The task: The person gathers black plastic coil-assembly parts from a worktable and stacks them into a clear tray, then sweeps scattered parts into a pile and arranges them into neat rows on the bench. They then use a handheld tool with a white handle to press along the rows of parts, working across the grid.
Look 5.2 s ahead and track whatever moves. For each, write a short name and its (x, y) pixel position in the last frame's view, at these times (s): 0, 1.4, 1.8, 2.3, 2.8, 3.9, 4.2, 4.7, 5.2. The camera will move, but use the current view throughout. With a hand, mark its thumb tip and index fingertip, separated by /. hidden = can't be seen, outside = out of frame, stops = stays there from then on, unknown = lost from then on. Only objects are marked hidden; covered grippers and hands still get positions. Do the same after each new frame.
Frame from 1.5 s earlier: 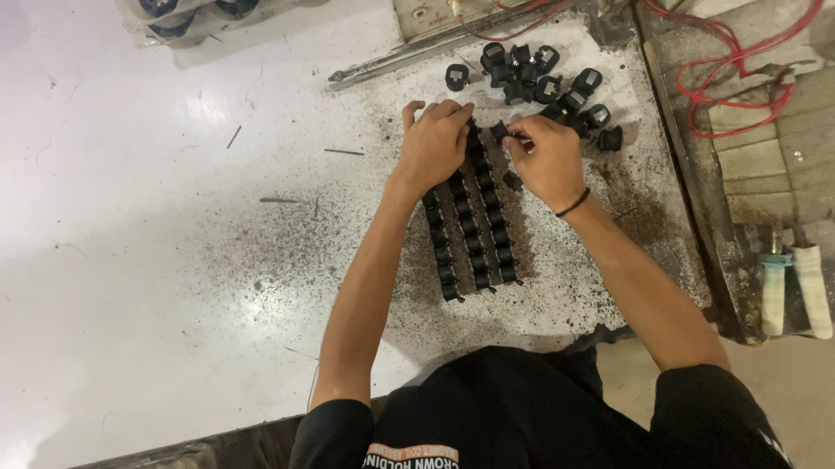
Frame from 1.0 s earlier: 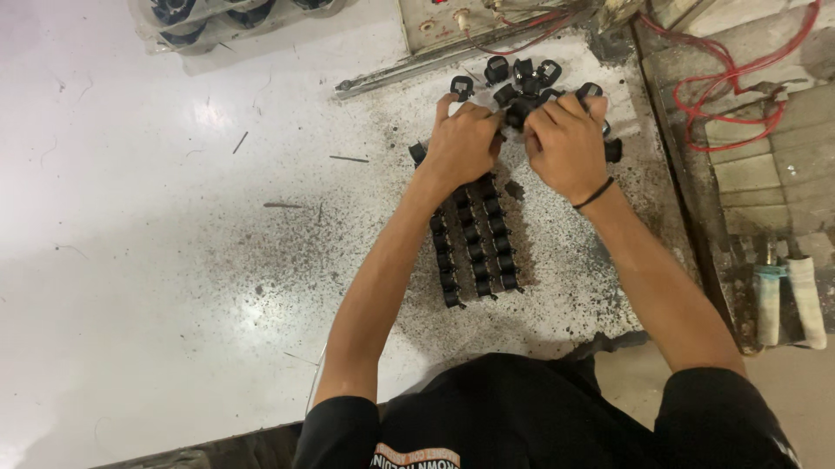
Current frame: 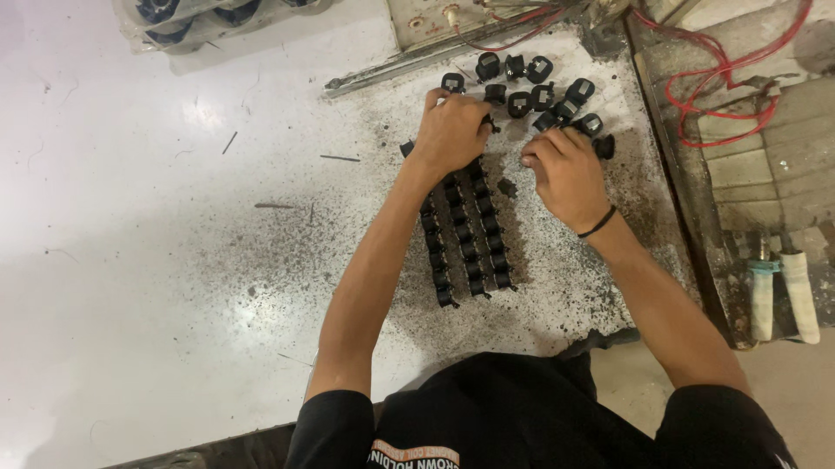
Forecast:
black plastic coil: (519, 103) (496, 142) hidden hidden hidden hidden hidden hidden hidden
black plastic coil: (543, 96) (543, 96) (543, 96) (543, 96) (543, 96) (504, 198) hidden hidden hidden
black plastic coil: (544, 122) (544, 122) (544, 122) (521, 170) (502, 180) hidden hidden hidden hidden
black plastic coil: (590, 125) (590, 125) (590, 125) (590, 125) (590, 125) (590, 125) (590, 125) (590, 125) (516, 225)
black plastic coil: (570, 134) (570, 134) (570, 134) (570, 134) (570, 134) (570, 134) (550, 180) (510, 216) hidden
left hand: (485, 128)/(485, 116) (491, 151)/(503, 128) (490, 148)/(503, 129) (497, 171)/(509, 126) (495, 170)/(509, 125) (502, 194)/(509, 119) (507, 212)/(516, 114) (507, 212)/(514, 116) (509, 228)/(509, 220)
right hand: (532, 161)/(530, 159) (532, 138)/(534, 137) (506, 167)/(512, 163) (538, 182)/(528, 166) (519, 158)/(525, 155) (523, 185)/(538, 184) (545, 189)/(555, 177) (535, 193)/(553, 190) (560, 250)/(544, 226)

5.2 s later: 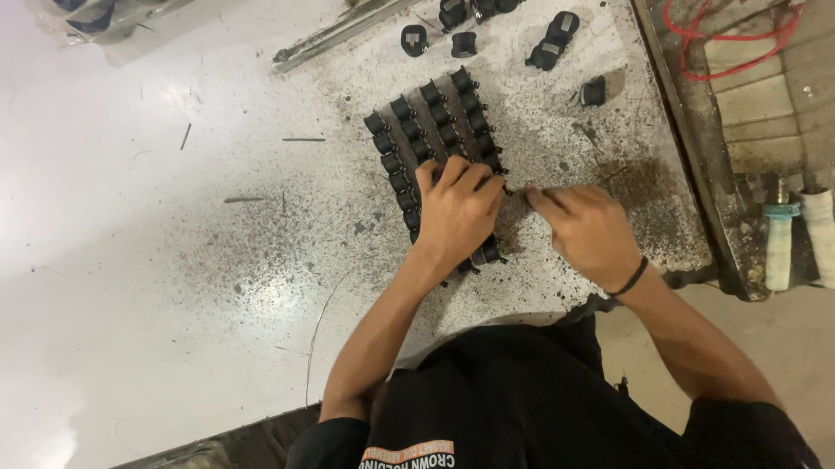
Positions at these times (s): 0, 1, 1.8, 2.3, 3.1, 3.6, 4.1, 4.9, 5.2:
black plastic coil: (506, 3) (506, 3) (506, 3) (506, 3) (506, 3) (506, 3) (506, 3) (512, 121) (512, 113)
black plastic coil: (463, 44) (463, 44) (463, 44) (463, 44) (463, 44) (497, 33) (519, 109) (502, 90) hidden
black plastic coil: (562, 27) (562, 27) (562, 27) (537, 50) (506, 76) (498, 72) (501, 73) hidden hidden
black plastic coil: (544, 55) (544, 55) (558, 119) (519, 243) stops
black plastic coil: (594, 91) (525, 234) (513, 223) hidden hidden hidden hidden hidden hidden
left hand: (497, 193)/(496, 185) (502, 213)/(506, 206) (496, 224)/(503, 215) (505, 234)/(509, 230) (457, 79)/(457, 59) (462, 81)/(465, 61) (493, 73)/(502, 55) (498, 101)/(511, 66) (507, 118)/(516, 73)
right hand: (555, 211)/(535, 187) (534, 240)/(543, 229) (543, 129)/(569, 114) (521, 261)/(533, 257) (531, 85)/(512, 59) (510, 32)/(501, 28) (532, 108)/(533, 100) (527, 130)/(532, 126) (509, 49)/(510, 46)

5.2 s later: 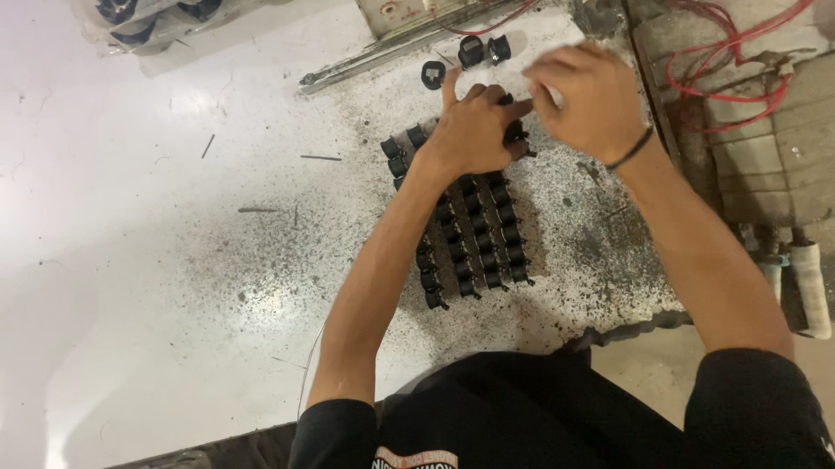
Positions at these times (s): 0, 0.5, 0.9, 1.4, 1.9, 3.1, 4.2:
black plastic coil: (433, 74) (433, 74) (433, 74) (445, 93) (547, 78) (590, 112) (533, 190)
black plastic coil: (471, 51) (477, 58) hidden hidden hidden hidden (566, 153)
black plastic coil: (498, 48) hidden hidden hidden hidden (614, 90) hidden
left hand: (514, 151)/(526, 110) (517, 157)/(529, 110) (518, 157)/(529, 105) (513, 158)/(528, 104) (515, 156)/(529, 98) (520, 160)/(531, 97) (523, 196)/(523, 175)
right hand: (521, 88)/(522, 86) (472, 70)/(459, 55) (483, 82)/(457, 74) (465, 80)/(437, 88) (556, 87)/(545, 66) (586, 131)/(589, 111) (571, 163)/(567, 142)

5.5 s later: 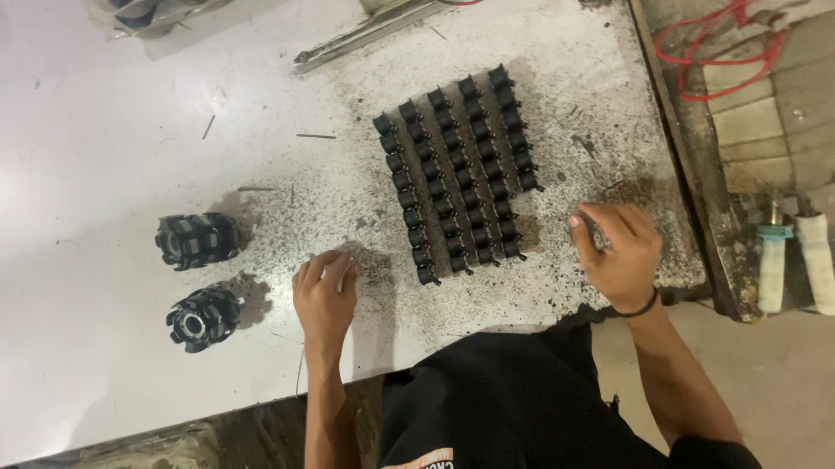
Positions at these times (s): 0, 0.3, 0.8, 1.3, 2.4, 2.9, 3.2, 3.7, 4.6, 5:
white-handled soldering iron: (815, 255) (815, 255) (829, 263) (656, 319) (665, 254) (659, 251) (656, 245) (659, 234) (647, 213) (646, 202)
thin solder wire: (300, 365) (300, 365) (460, 359) (664, 352) hidden hidden hidden hidden hidden hidden
left hand: (350, 264)/(347, 251) (343, 262)/(344, 260) (426, 322)/(440, 322) (628, 340)/(644, 334) (517, 215)/(532, 194) (531, 218)/(538, 199) (536, 216)/(539, 202) (526, 213)/(535, 188) (532, 200)/(536, 187) (523, 197)/(533, 173)
right hand: (577, 217)/(585, 209) (658, 236)/(662, 232) (802, 276)/(833, 275) (644, 332)/(667, 318) (662, 267)/(663, 242) (661, 257)/(666, 242) (646, 246)/(657, 231) (652, 237)/(657, 222) (644, 214)/(648, 202) (641, 204)/(647, 184)

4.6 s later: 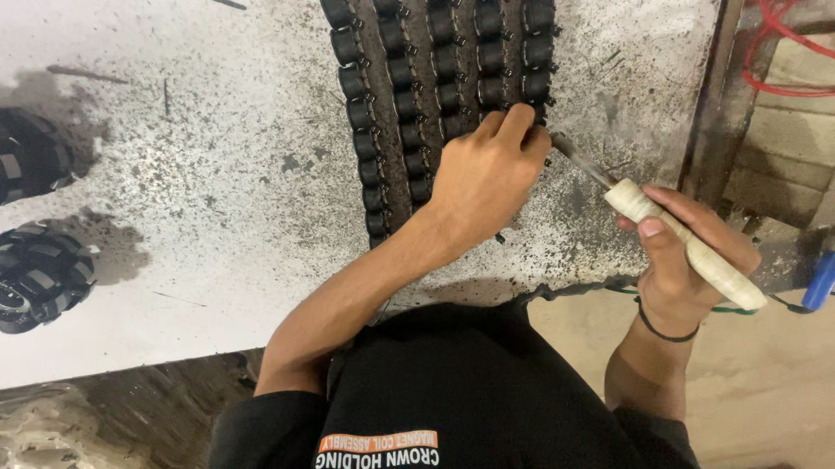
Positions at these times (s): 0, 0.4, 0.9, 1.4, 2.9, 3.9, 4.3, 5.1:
white-handled soldering iron: (665, 231) (682, 230) (681, 199) (675, 198) (714, 146) (722, 112) (727, 81) (735, 62)
thin solder wire: hidden hidden (387, 294) (393, 294) (389, 273) (429, 223) (413, 246) (379, 296)
left hand: (515, 155)/(526, 140) (515, 160)/(537, 133) (515, 106)/(531, 86) (528, 118)/(539, 103) (537, 73)/(571, 16) (535, 47)/(555, 5) unknown
right hand: (647, 216)/(650, 196) (658, 213)/(667, 185) (677, 196)/(694, 173) (653, 180)/(663, 155) (715, 137)/(734, 114) (706, 106)/(734, 84) (730, 78)/(743, 56) (724, 66)/(751, 36)

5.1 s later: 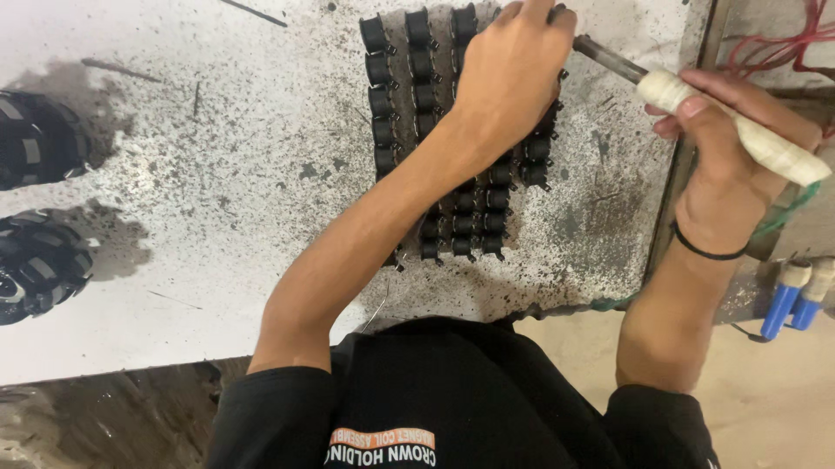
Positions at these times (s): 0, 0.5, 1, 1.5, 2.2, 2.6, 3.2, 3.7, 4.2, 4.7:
white-handled soldering iron: (708, 115) (665, 118) (665, 109) (661, 138) (649, 144) (664, 164) (646, 176) (653, 178) (636, 217) (631, 210)
thin solder wire: (378, 307) (364, 302) (368, 302) (361, 290) (364, 309) (365, 305) hidden hidden hidden hidden
left hand: (551, 47)/(563, 24) (483, 41)/(500, 16) (509, 54)/(518, 37) (474, 43)/(494, 14) (510, 87)/(514, 74) (482, 84)/(495, 65) (501, 122)/(507, 109) (494, 110)/(509, 88) (484, 151)/(501, 128) (495, 146)/(504, 129)
right hand: (700, 117)/(721, 94) (667, 112)/(690, 94) (656, 99)/(684, 83) (660, 130)/(688, 109) (631, 130)/(635, 106) (659, 153)/(678, 132) (629, 166)/(638, 145) (632, 166)/(644, 146) (629, 211)/(628, 190) (607, 194)/(619, 174)

